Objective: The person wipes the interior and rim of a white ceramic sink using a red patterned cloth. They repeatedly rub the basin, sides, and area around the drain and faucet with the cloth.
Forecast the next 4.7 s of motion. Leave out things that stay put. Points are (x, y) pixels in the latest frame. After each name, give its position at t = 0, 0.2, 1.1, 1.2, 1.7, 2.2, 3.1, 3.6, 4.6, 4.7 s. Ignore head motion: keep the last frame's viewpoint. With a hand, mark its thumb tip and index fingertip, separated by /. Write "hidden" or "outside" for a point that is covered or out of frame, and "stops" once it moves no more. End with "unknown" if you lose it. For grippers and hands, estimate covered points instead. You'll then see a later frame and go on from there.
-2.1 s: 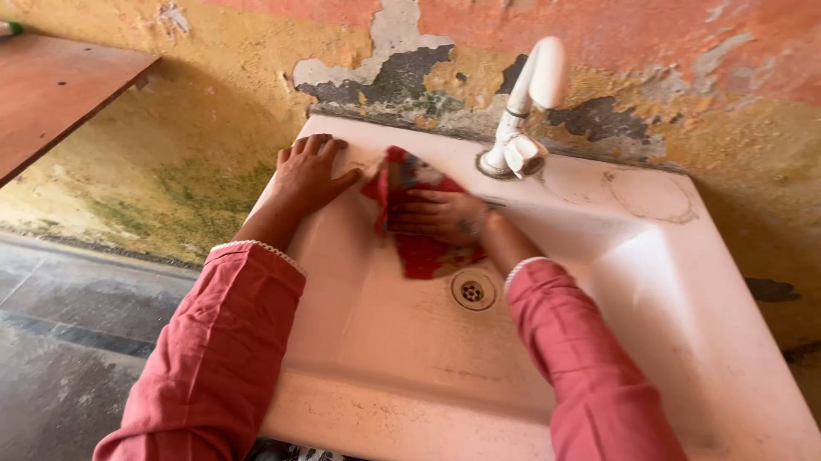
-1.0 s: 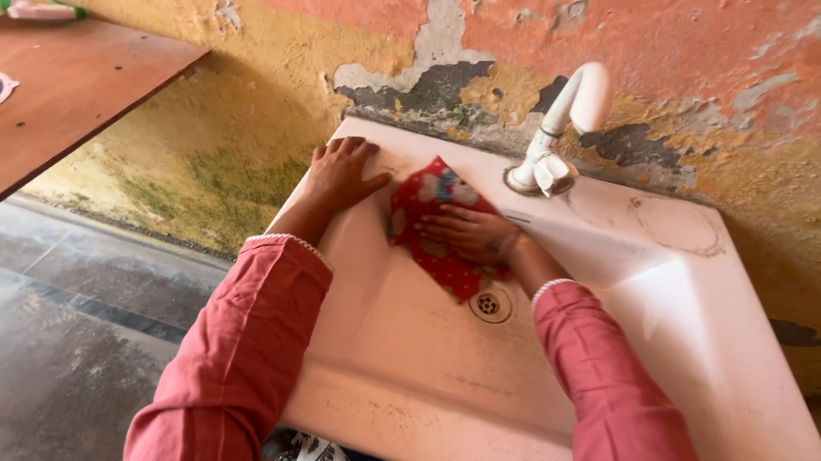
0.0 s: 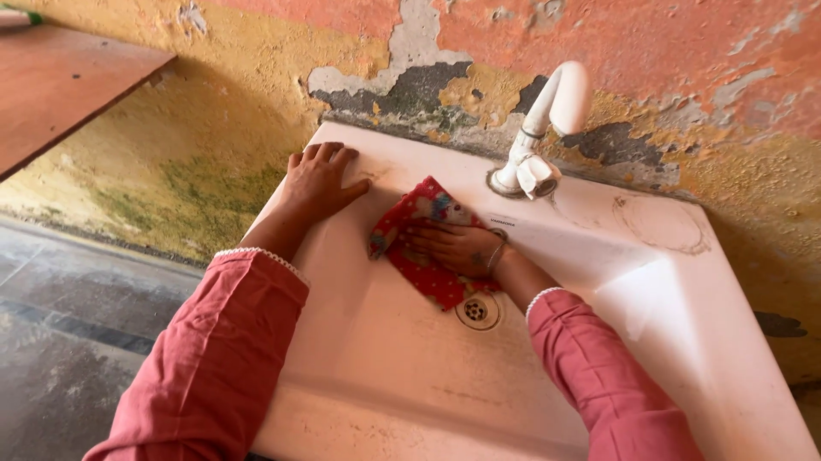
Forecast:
red patterned cloth: (430, 242) (469, 252) (521, 342) (521, 343) (552, 302) (514, 348) (374, 319) (349, 296) (533, 307) (570, 363)
left hand: (366, 186)/(351, 152) (367, 187)/(352, 155) (369, 197)/(360, 162) (411, 236)/(410, 217) (594, 340)/(598, 296) (528, 406)/(562, 387) (394, 373)/(426, 342) (371, 343)/(387, 312) (577, 366)/(570, 316) (592, 400)/(603, 345)
right hand: (440, 257)/(409, 246) (480, 262)/(450, 251) (529, 283)/(516, 278) (561, 260)/(559, 253) (596, 253)/(604, 211) (593, 257)/(602, 209) (591, 273)/(605, 216) (590, 269)/(602, 212) (593, 264)/(606, 216) (596, 265)/(609, 216)

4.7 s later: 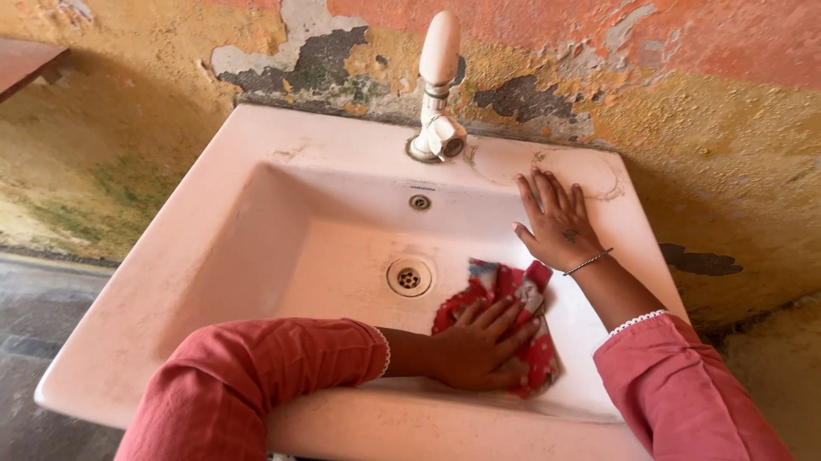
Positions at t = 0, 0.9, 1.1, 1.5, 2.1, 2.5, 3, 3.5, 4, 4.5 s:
red patterned cloth: (500, 327) (408, 350) (306, 319) (449, 309) (495, 315) (497, 328) (485, 274) (479, 257) (387, 202) (433, 213)
left hand: (514, 358)/(525, 304) (418, 388)/(444, 377) (325, 352)/(349, 324) (466, 368)/(482, 325) (509, 364)/(523, 312) (506, 371)/(525, 318) (519, 317)/(510, 272) (485, 287)/(491, 269) (395, 212)/(410, 188) (429, 231)/(457, 212)
right hand: (516, 227)/(522, 176) (516, 230)/(518, 178) (512, 230)/(514, 177) (517, 228)/(519, 176) (518, 231)/(521, 177) (518, 233)/(521, 178) (516, 226)/(522, 177) (520, 223)/(521, 175) (515, 215)/(521, 176) (520, 207)/(523, 174)

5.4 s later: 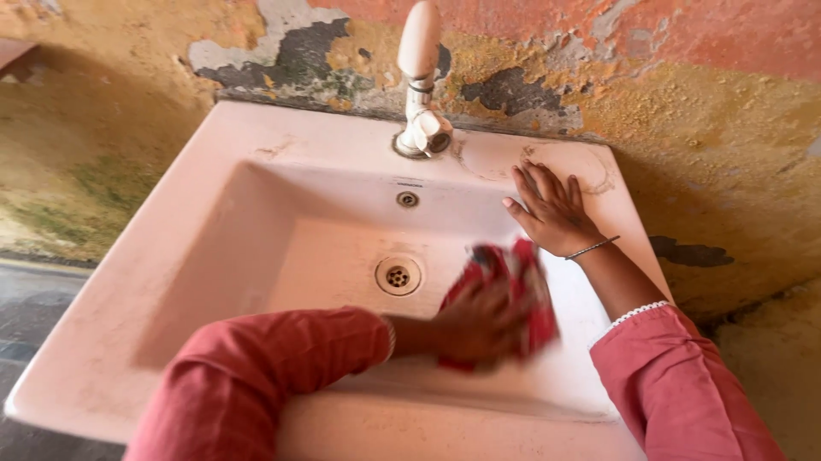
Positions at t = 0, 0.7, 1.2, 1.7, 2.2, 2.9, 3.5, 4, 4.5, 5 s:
red patterned cloth: (503, 302) (359, 253) (432, 258) (361, 315) (253, 215) (278, 134) (212, 128) (367, 151) (196, 186) (117, 332)
left hand: (512, 352)/(528, 318) (386, 284)/(395, 247) (458, 283)/(470, 250) (363, 367)/(398, 340) (260, 277)/(274, 246) (317, 130)/(302, 110) (240, 134)/(200, 90) (379, 156)/(378, 131) (207, 217)/(221, 195) (105, 376)/(139, 328)
right hand: (509, 205)/(518, 167) (507, 208)/(522, 163) (503, 211)/(516, 166) (507, 209)/(514, 169) (505, 212)/(511, 168) (504, 218)/(515, 169) (501, 219)/(511, 169) (500, 219)/(510, 170) stops

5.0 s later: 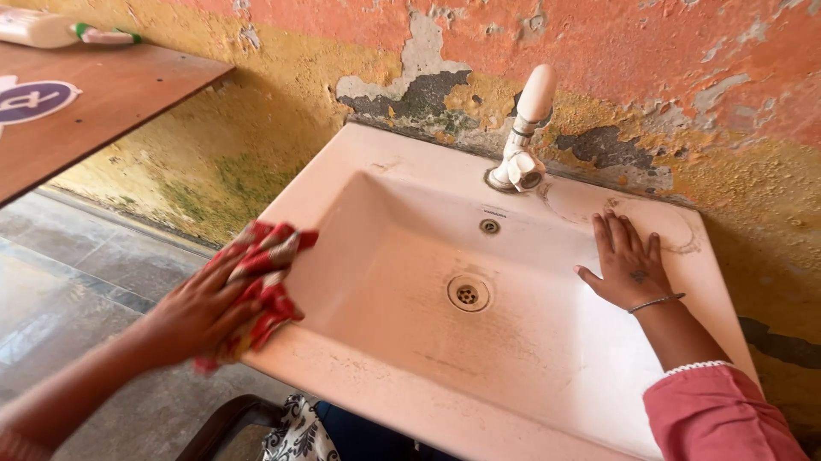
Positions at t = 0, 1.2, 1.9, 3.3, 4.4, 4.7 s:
red patterned cloth: (251, 289) (355, 153) (442, 200) (540, 205) (659, 218) (695, 333)
left hand: (237, 322)/(267, 290) (398, 162)/(389, 142) (428, 165)/(431, 140) (376, 194)/(384, 159) stops
right hand: (577, 270)/(598, 215) (579, 282)/(595, 217) (524, 243)/(531, 232) (549, 223)/(560, 218) (633, 223)/(654, 212) (714, 360)/(709, 326)

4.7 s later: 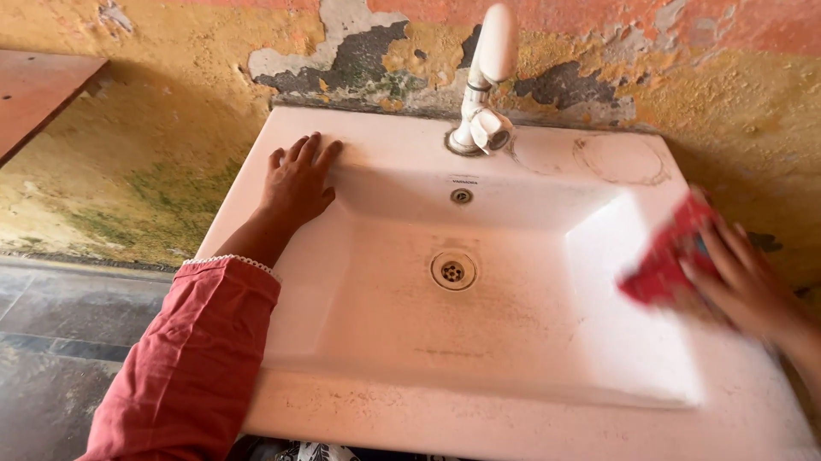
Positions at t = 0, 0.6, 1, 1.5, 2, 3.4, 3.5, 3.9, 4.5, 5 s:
red patterned cloth: (677, 260) (672, 276) (566, 165) (625, 167) (509, 162) (601, 164) (631, 170) (592, 171) (539, 177) (558, 172)
left hand: (332, 194)/(336, 143) (329, 195)/(333, 141) (329, 198)/(332, 142) (329, 200)/(332, 144) (330, 198)/(333, 142) (326, 200)/(330, 143) (326, 199)/(330, 143) (327, 200)/(329, 144) (468, 235)/(483, 203) (595, 197)/(597, 166)
right hand: (698, 282)/(689, 251) (670, 294)/(676, 249) (536, 165)/(550, 157) (614, 163)/(619, 154) (491, 160)/(494, 152) (575, 157)/(577, 149) (604, 162)/(608, 153) (534, 162)/(544, 161) (596, 199)/(629, 157) (612, 192)/(629, 160)

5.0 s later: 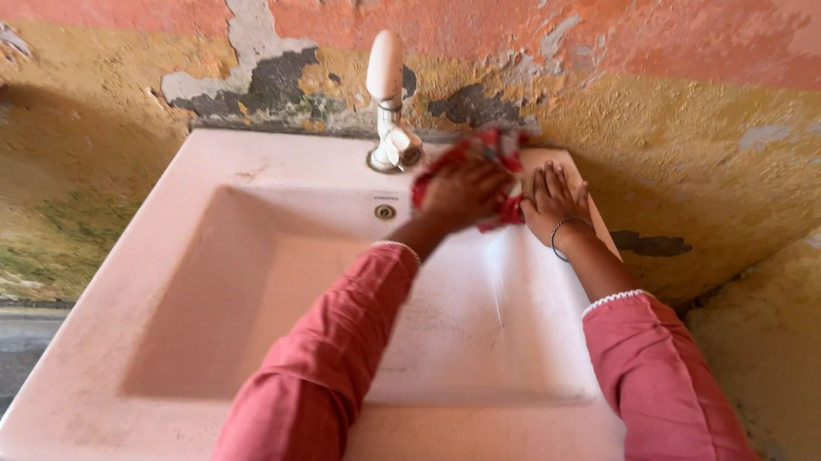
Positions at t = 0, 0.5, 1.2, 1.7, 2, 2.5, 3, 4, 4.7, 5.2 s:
red patterned cloth: (471, 181) (262, 159) (171, 158) (339, 164) (197, 169) (121, 349) (175, 266) (182, 359) (462, 396) (344, 279)
left hand: (506, 202)/(507, 173) (281, 197)/(291, 160) (210, 154)/(187, 148) (383, 180)/(380, 159) (243, 183)/(236, 159) (127, 402)/(154, 348) (185, 273)/(192, 241) (196, 402)/(233, 371) (495, 413)/(529, 394) (372, 305)/(383, 276)
right hand: (526, 196)/(540, 166) (529, 197)/(540, 164) (529, 197)/(543, 165) (524, 202)/(539, 166) (523, 202)/(542, 164) (513, 208)/(537, 163) (515, 208)/(538, 164) (515, 204)/(537, 165) (535, 206)/(545, 173) (528, 206)/(540, 171)

